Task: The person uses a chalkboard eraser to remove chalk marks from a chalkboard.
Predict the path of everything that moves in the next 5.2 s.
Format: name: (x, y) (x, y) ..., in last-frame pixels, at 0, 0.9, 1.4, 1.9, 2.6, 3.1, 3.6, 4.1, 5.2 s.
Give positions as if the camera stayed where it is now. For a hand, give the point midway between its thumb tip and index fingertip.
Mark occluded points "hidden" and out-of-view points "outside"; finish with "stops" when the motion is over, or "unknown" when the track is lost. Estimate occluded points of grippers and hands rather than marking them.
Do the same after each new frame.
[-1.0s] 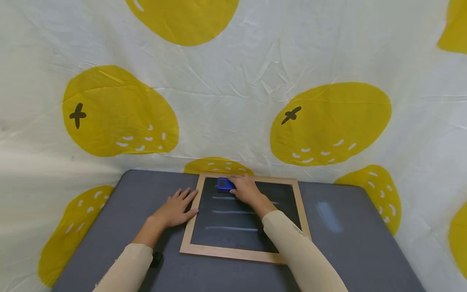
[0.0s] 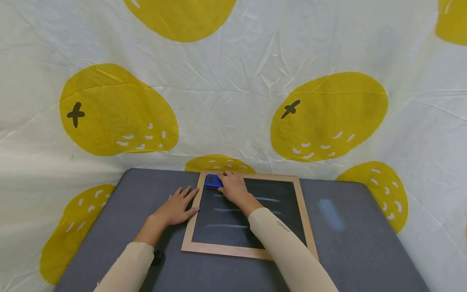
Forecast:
blue chalkboard eraser: (215, 182) (258, 186) (279, 188) (279, 188) (261, 185) (237, 182) (217, 182) (215, 183) (252, 186)
right hand: (221, 182) (262, 185) (284, 187) (285, 187) (266, 185) (242, 183) (222, 182) (221, 183) (259, 186)

